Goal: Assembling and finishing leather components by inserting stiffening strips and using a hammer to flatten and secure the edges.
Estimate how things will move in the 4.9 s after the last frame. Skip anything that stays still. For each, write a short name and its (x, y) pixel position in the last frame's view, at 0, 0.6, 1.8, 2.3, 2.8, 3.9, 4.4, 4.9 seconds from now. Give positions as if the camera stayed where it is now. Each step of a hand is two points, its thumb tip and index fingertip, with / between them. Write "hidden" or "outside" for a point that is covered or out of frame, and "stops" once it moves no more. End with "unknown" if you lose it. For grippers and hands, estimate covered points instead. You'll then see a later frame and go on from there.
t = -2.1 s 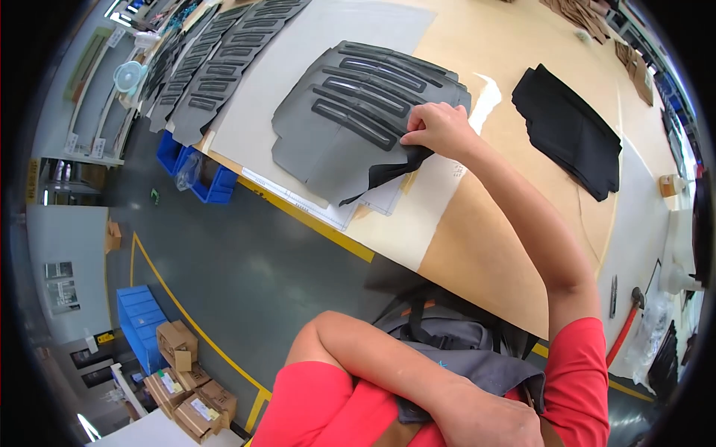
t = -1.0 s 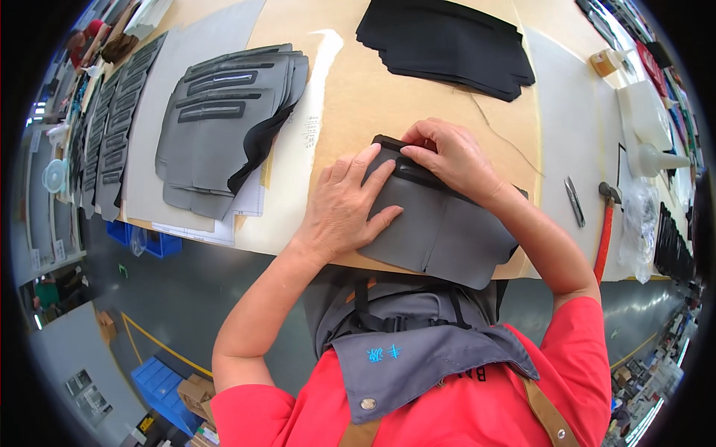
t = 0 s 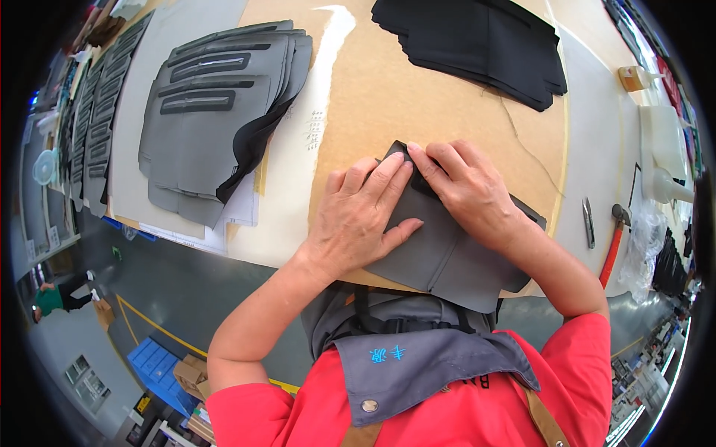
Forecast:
gray leather panel with black-edged slot: (450, 236) (443, 236) (425, 235) (424, 236) (422, 233) (417, 235) (421, 238) (441, 224)
left hand: (409, 222)/(406, 165) (409, 188)/(406, 146) (424, 204)/(428, 167) (434, 219)/(437, 178) (442, 219)/(448, 180) (473, 245)/(483, 206) (467, 228)/(472, 197) (411, 191)/(409, 176)
right hand: (438, 185)/(419, 145) (440, 168)/(431, 152) (461, 195)/(448, 167) (468, 200)/(455, 185) (477, 207)/(466, 186) (504, 227)/(496, 207) (518, 221)/(504, 209) (476, 235)/(477, 221)

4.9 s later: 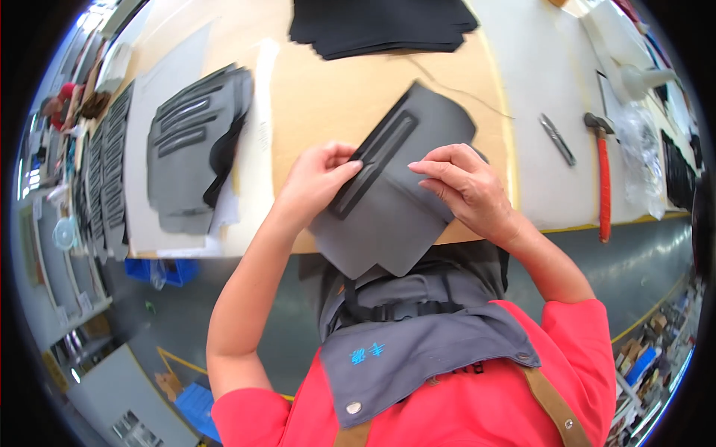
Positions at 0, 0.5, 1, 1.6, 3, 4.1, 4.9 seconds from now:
gray leather panel with black-edged slot: (397, 188) (407, 184) (408, 178) (413, 182) (411, 173) (412, 191) (413, 236)
metal thread snips: (557, 140) (557, 125) (424, 140) (410, 178) (437, 157) (532, 130) (532, 130)
left hand: (356, 166)/(355, 155) (365, 162)/(363, 159) (367, 165)/(372, 173) (357, 169)/(364, 174) (322, 162)/(338, 161) (339, 175)/(339, 167) (290, 233)/(310, 171)
right hand: (425, 182)/(415, 167) (558, 135)/(559, 127) (413, 150)/(406, 155) (416, 187)/(412, 159) (413, 153)/(420, 170) (473, 148)/(470, 142) (497, 184)/(472, 167)

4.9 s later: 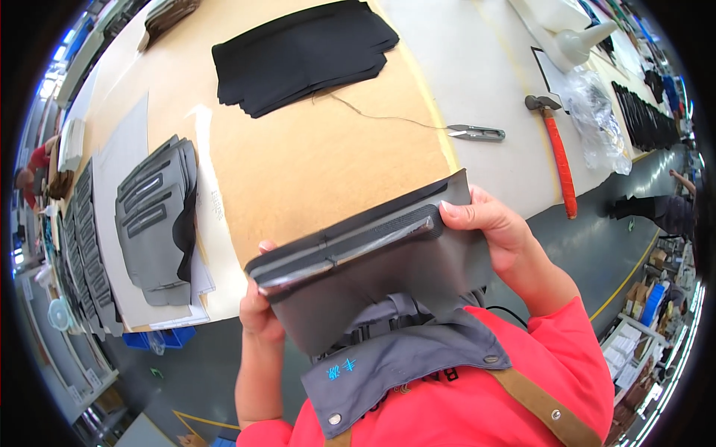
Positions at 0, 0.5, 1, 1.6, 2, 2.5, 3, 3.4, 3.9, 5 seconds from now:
gray leather panel with black-edged slot: (369, 274) (357, 273) (349, 223) (359, 228) (355, 228) (356, 229) (356, 226) (353, 234) (351, 237) (350, 240)
left hand: (258, 293)/(266, 227) (230, 261)/(276, 224) (279, 229)/(272, 211) (286, 216)/(282, 210) (294, 216)/(289, 220) (289, 216)/(285, 221) (294, 204)/(279, 201) (295, 200)/(284, 195) (294, 227)/(289, 211) (283, 250)/(300, 217)
right hand: (441, 207)/(415, 193) (427, 187)/(397, 187) (409, 166)/(410, 165) (412, 174)/(420, 175) (410, 175)/(420, 172) (410, 174)/(420, 168) (333, 201)/(335, 190) (334, 206)/(337, 198) (324, 209)/(320, 201) (341, 224)/(312, 210)

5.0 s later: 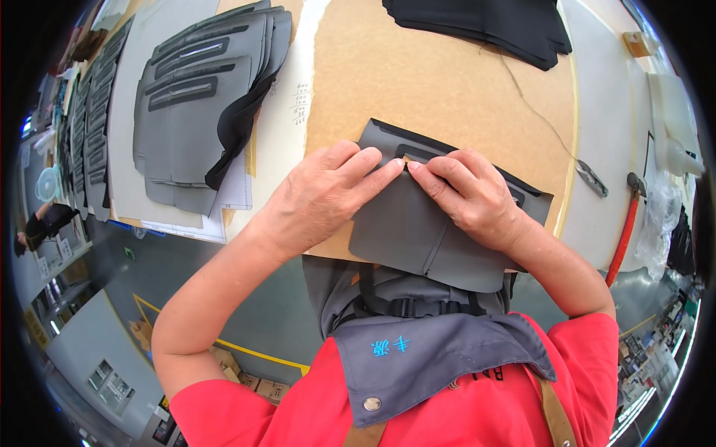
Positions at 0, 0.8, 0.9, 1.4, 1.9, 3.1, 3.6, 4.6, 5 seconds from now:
left hand: (356, 189)/(399, 163) (377, 182)/(403, 154) (377, 183)/(404, 156) (387, 194)/(425, 166) (401, 203)/(427, 172) (417, 216)/(443, 184) (419, 220)/(444, 190) (416, 226)/(449, 198) (423, 227)/(453, 199)
right hand: (438, 191)/(420, 162) (441, 174)/(434, 160) (444, 177)/(436, 164) (453, 183)/(446, 168) (458, 192)/(451, 176) (475, 210)/(464, 191) (474, 218)/(464, 195) (476, 225)/(467, 204) (481, 223)/(471, 205)

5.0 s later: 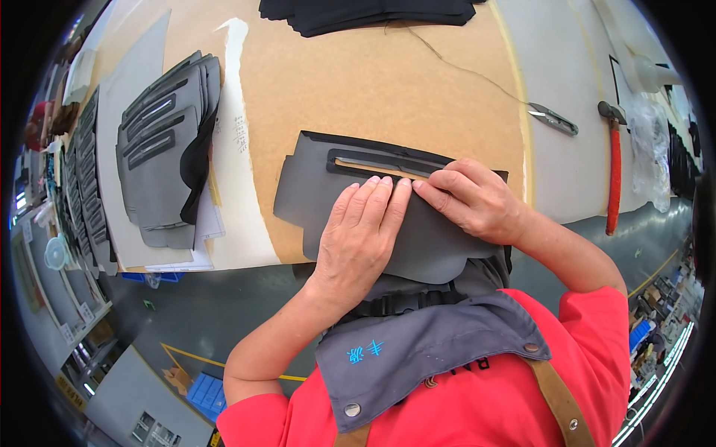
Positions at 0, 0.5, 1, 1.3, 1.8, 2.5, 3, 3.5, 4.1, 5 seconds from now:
gray leather panel with black-edged slot: (392, 209) (392, 209) (387, 209) (387, 208) (386, 208) (383, 209) (382, 209) (381, 208) (387, 159) (406, 149)
left hand: (383, 218)/(404, 183) (389, 217)/(409, 181) (401, 218)/(420, 184) (407, 222)/(429, 188) (417, 225)/(438, 191) (410, 233)/(434, 197) (405, 237)/(431, 200) (403, 233)/(429, 196) (338, 190)/(380, 182) (329, 210)/(338, 186)
right hand: (443, 200)/(424, 184) (451, 199)/(433, 186) (452, 197)/(443, 190) (459, 199)/(450, 188) (462, 202)/(458, 194) (478, 220)/(461, 203) (481, 224)/(461, 205) (471, 218)/(451, 201) (463, 183)/(454, 169) (370, 181)/(376, 175)

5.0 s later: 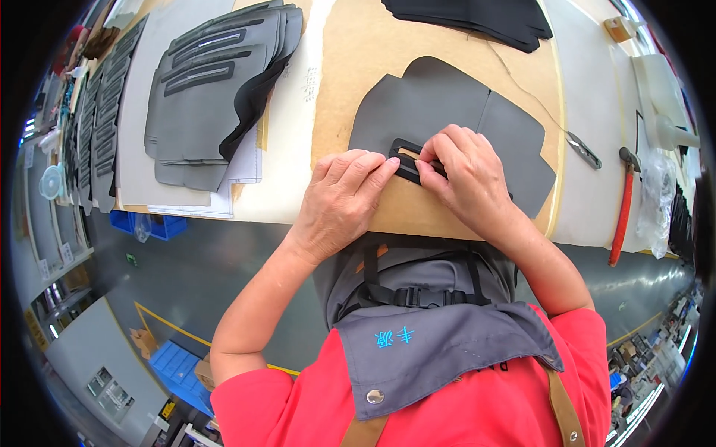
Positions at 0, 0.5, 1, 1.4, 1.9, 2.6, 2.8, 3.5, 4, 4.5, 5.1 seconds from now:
gray leather panel with black-edged slot: (464, 143) (462, 145) (462, 139) (452, 136) (452, 139) (448, 137) (448, 136) (449, 141) stops
left hand: (376, 184)/(394, 161) (376, 188)/(394, 162) (367, 189)/(398, 159) (353, 192)/(384, 164) (360, 192)/(394, 165) (364, 201)/(399, 167) (367, 203)/(403, 172) (377, 208)/(406, 172) (374, 210)/(414, 179) (387, 215)/(419, 181) (396, 221)/(427, 186)
right hand: (424, 165)/(431, 160) (424, 170)/(415, 158) (426, 186)/(413, 160) (421, 186)/(409, 166) (435, 189)/(418, 168) (443, 193)/(425, 173) (444, 196)/(426, 175) (443, 195)/(441, 183) (453, 206)/(436, 183) (455, 192)/(451, 180) (466, 211)/(450, 188)

